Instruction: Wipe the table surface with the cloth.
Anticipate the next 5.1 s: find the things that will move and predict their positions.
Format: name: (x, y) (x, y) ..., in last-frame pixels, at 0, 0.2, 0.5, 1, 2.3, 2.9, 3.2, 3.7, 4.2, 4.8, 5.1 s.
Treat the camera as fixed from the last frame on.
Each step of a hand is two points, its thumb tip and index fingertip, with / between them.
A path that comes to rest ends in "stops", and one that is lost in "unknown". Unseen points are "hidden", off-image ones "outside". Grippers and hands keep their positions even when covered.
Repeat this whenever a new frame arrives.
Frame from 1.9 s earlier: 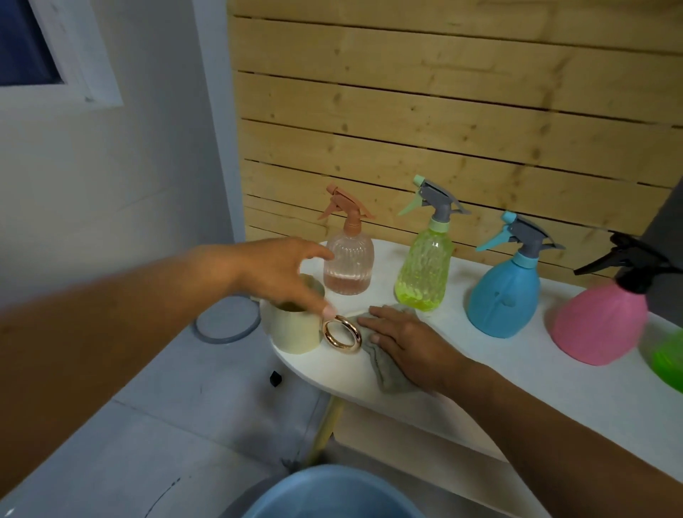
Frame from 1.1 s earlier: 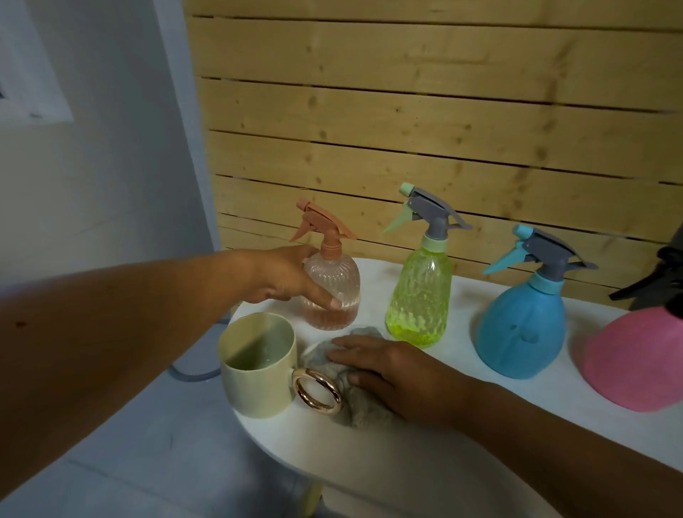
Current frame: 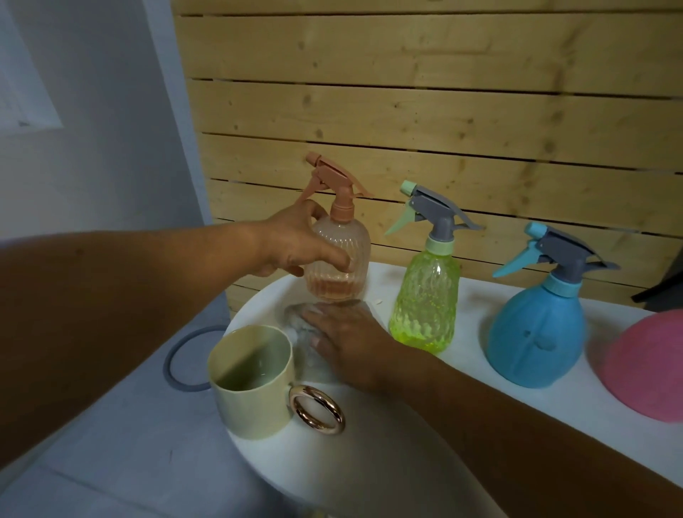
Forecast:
gray cleaning cloth: (326, 340) (333, 355) (347, 378) (362, 399) (429, 437) (409, 329) (435, 419) (461, 490) (518, 505) (528, 465) (495, 347)
clear peach ribbed spray bottle: (337, 244) (340, 258) (342, 277) (339, 286) (334, 292) stops
yellow-green spray bottle with gray nozzle: (428, 286) (428, 286) (428, 286) (428, 286) (426, 289) (450, 244) (431, 271) (429, 293) stops
blue spray bottle: (541, 320) (541, 320) (541, 320) (541, 320) (541, 320) (541, 320) (541, 320) (541, 320) (541, 320) (557, 313) (598, 257)
left hand: (350, 268)/(333, 223) (352, 280)/(337, 237) (354, 300)/(339, 255) (354, 310)/(335, 263) (445, 243)/(452, 217) (477, 173)/(481, 160) (458, 208)/(460, 195) (452, 232)/(455, 223) (571, 235)/(563, 161) (592, 239)/(589, 235) (639, 172)/(639, 165)
right hand: (313, 333)/(303, 314) (332, 352)/(310, 323) (356, 380)/(317, 350) (370, 399)/(346, 372) (425, 441)/(411, 396) (402, 321)/(401, 299) (429, 412)/(421, 384) (453, 487)/(430, 441) (519, 500)/(489, 448) (525, 463)/(503, 413) (496, 344)/(484, 323)

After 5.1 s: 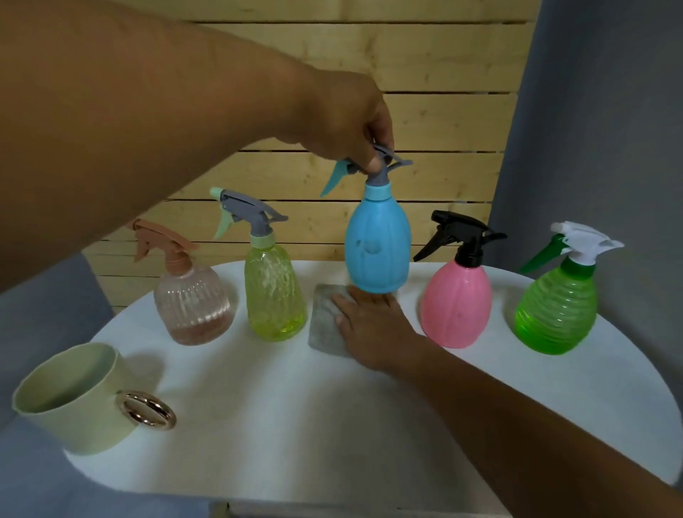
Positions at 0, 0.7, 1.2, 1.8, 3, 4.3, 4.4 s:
gray cleaning cloth: (346, 318) (373, 458) (371, 461) (471, 451) (490, 443) (557, 437) (562, 420)
blue spray bottle: (377, 232) (365, 293) stops
pink spray bottle with black nozzle: (458, 294) (458, 294) (458, 294) (460, 295) (467, 282) (455, 290) (455, 290)
green ribbed spray bottle with white nozzle: (560, 299) (560, 299) (560, 299) (560, 299) (560, 299) (562, 296) (570, 276)
left hand: (381, 161)/(387, 155) (368, 234)/(371, 229) (372, 240)/(371, 220) (481, 248)/(476, 232) (485, 228)/(488, 221) (596, 255)/(580, 241) (609, 234)/(592, 219)
right hand: (340, 315)/(339, 299) (363, 469)/(354, 418) (367, 461)/(355, 419) (478, 437)/(453, 407) (505, 480)/(463, 407) (565, 447)/(526, 398) (567, 421)/(531, 383)

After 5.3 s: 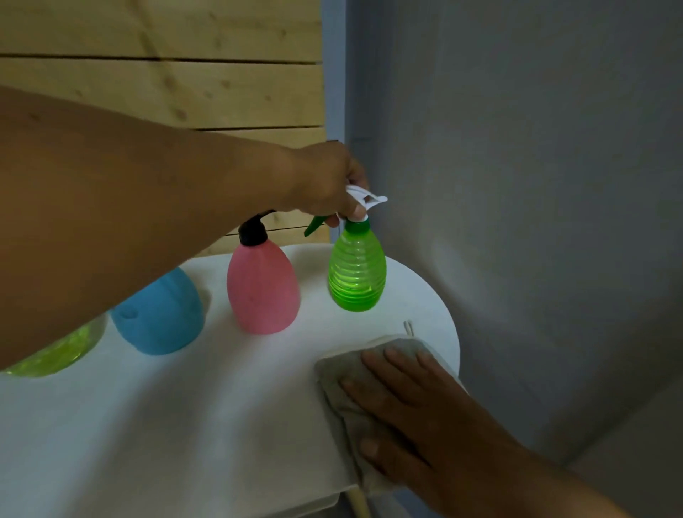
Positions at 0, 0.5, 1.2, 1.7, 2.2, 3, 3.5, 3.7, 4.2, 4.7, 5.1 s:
gray cleaning cloth: (382, 408) (374, 413) (112, 482) outside (20, 513) (49, 473) (77, 445) outside (37, 514) (71, 499) outside
green ribbed spray bottle with white nozzle: (356, 260) (357, 261) (338, 268) stops
left hand: (363, 218)/(362, 207) (374, 210)/(367, 173) outside/(59, 220) outside/(50, 347) outside/(11, 473) outside outside outside outside outside/(70, 436) outside/(70, 432)
right hand: (366, 437)/(349, 380) (357, 444)/(336, 380) outside/(88, 432) (16, 512)/(68, 421) outside/(22, 498) (112, 368)/(135, 379) (143, 404)/(132, 370) outside (72, 476)/(120, 448) (106, 471)/(136, 413) (110, 478)/(123, 417)

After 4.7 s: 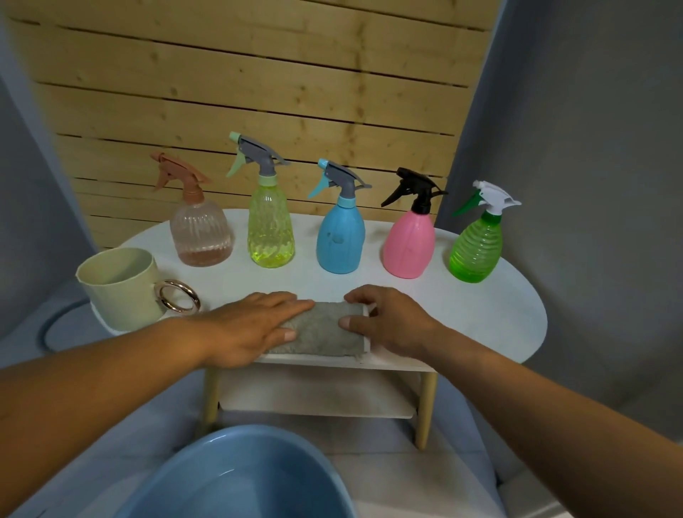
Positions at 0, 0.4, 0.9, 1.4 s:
left hand: (295, 332)/(314, 298) (308, 337)/(325, 293) (311, 389)/(322, 311) (330, 409)/(330, 318)
right hand: (342, 318)/(346, 297) (347, 321)/(344, 295) (338, 388)/(339, 335) (341, 371)/(329, 319)

